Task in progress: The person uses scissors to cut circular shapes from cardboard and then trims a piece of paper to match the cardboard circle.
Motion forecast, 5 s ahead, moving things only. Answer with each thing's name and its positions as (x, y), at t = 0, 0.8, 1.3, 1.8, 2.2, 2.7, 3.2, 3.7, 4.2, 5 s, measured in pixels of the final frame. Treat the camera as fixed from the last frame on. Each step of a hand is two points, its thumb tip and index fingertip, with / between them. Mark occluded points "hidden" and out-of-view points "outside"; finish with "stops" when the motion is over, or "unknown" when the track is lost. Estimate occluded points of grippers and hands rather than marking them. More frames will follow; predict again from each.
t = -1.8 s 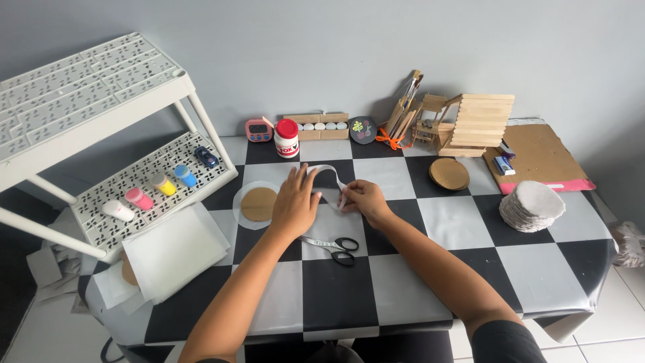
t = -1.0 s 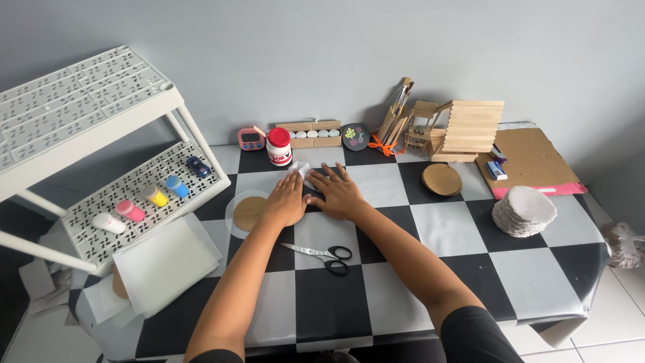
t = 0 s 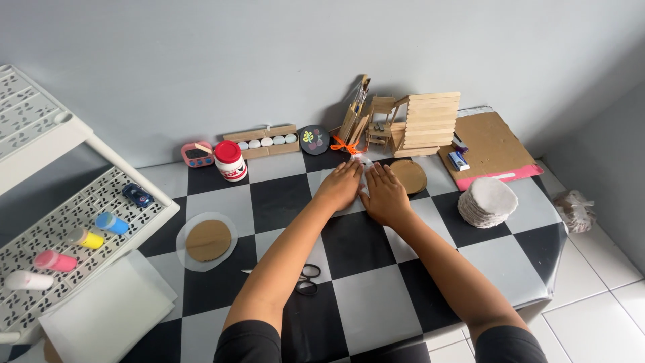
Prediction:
white paper trimmings: (361, 169) (382, 192) (486, 234) hidden hidden hidden hidden hidden hidden hidden
black-handled scissors: (300, 278) (300, 278) (300, 278) (300, 278) (300, 278) (251, 272) (282, 224) (285, 222) (292, 220) (277, 213)
cardboard circle on white paper disc: (208, 241) (208, 241) (208, 241) (208, 241) (208, 241) (215, 232) (216, 225) (208, 213) (245, 220) (184, 199)
left hand: (363, 185)/(361, 168) (390, 219)/(384, 192) (491, 264)/(499, 241) (452, 244)/(452, 225) (320, 224)/(325, 216) (229, 227)/(208, 203) (232, 220)/(215, 206) (228, 209)/(211, 200) (250, 218)/(247, 210) (200, 199)/(193, 198)
right hand: (357, 192)/(367, 172) (371, 235)/(384, 200) (468, 272)/(505, 245) (439, 258)/(458, 216) (314, 254)/(323, 213) (277, 263)/(274, 243) (292, 219)/(304, 214) (299, 219)/(297, 209) (278, 210)/(281, 189) (292, 218)/(286, 206)

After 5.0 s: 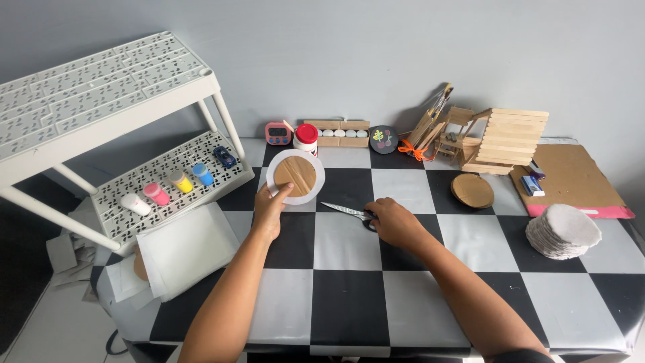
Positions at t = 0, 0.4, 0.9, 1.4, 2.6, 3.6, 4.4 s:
black-handled scissors: (358, 214) (355, 204) (369, 192) (374, 189) (342, 219) (345, 216) (347, 213)
cardboard circle on white paper disc: (295, 176) (293, 176) (332, 196) (335, 201) (288, 169) (294, 172) (287, 170)
left hand: (296, 182)/(288, 179) (300, 185)/(287, 174) (345, 213)/(332, 197) (333, 204)/(333, 195) (301, 177)/(288, 171) (308, 180)/(291, 174) (299, 175)/(282, 169)
right hand: (375, 222)/(369, 209) (365, 223)/(357, 206) (348, 214)/(354, 199) (352, 211)/(360, 198) (339, 238)/(336, 228) (344, 234)/(342, 228) (348, 231)/(347, 226)

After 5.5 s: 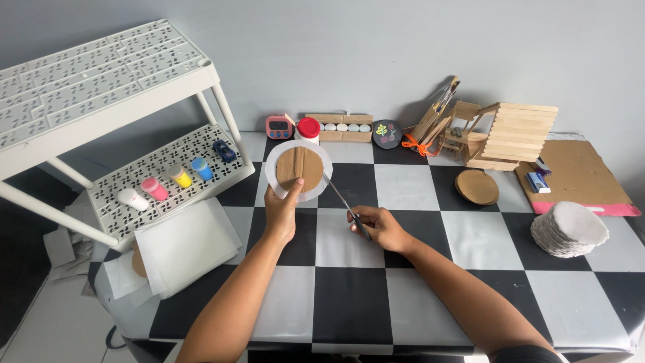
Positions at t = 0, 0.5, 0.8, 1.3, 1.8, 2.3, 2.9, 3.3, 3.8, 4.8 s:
left hand: (308, 174)/(291, 167) (305, 172)/(287, 164) (294, 170)/(277, 163) (305, 176)/(290, 167) (306, 176)/(292, 167) (295, 170)/(281, 164) (303, 175)/(289, 167) stops

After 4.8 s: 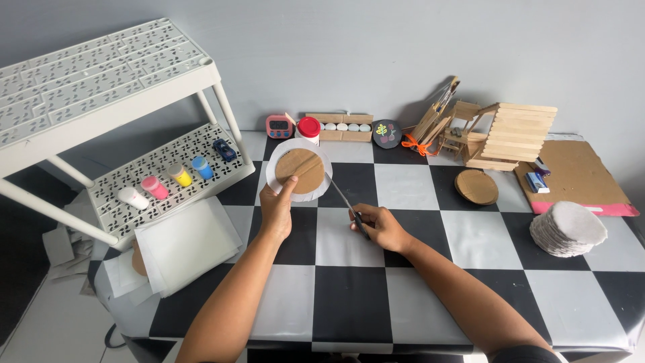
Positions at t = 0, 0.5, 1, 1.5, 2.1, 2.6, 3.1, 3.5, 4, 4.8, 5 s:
left hand: (300, 174)/(291, 166) (300, 174)/(290, 166) (291, 172)/(280, 164) (295, 175)/(286, 168) (298, 176)/(289, 170) (293, 175)/(285, 169) (295, 173)/(278, 160) (296, 174)/(283, 161) (295, 174)/(283, 161) (296, 173)/(287, 167) (296, 173)/(288, 169)

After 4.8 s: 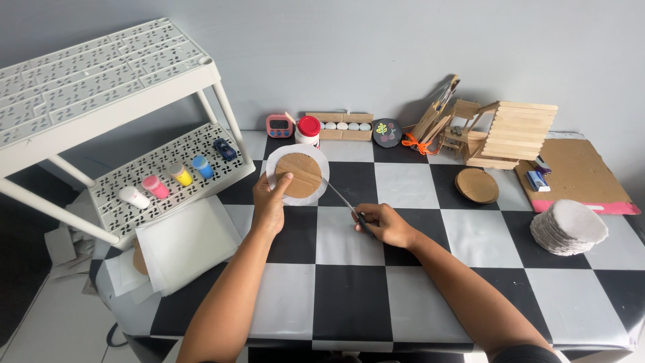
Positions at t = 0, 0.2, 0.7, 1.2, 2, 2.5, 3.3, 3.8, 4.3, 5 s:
black-handled scissors: (352, 208) (351, 207) (351, 207) (354, 206) (352, 208) (355, 205) (406, 175) (375, 193) (374, 196) (372, 197)
cardboard circle on white paper disc: (297, 175) (299, 176) (298, 176) (292, 174) (299, 179) (299, 178) (360, 189) (311, 162) (317, 165) (321, 167)
left hand: (296, 172)/(287, 166) (296, 172)/(288, 168) (296, 172)/(288, 167) (290, 170)/(281, 166) (299, 174)/(289, 171) (299, 173)/(290, 170) (363, 196)/(355, 186) (315, 168)/(301, 161) (320, 170)/(307, 162) (322, 174)/(311, 165)
right hand: (355, 226)/(356, 227) (354, 226)/(355, 226) (354, 225)/(353, 225) (355, 226)/(357, 225) (356, 226)/(357, 227) (356, 223)/(356, 222) (374, 190)/(390, 184) (370, 211)/(368, 201) (373, 213)/(372, 208) (373, 211)/(370, 207)

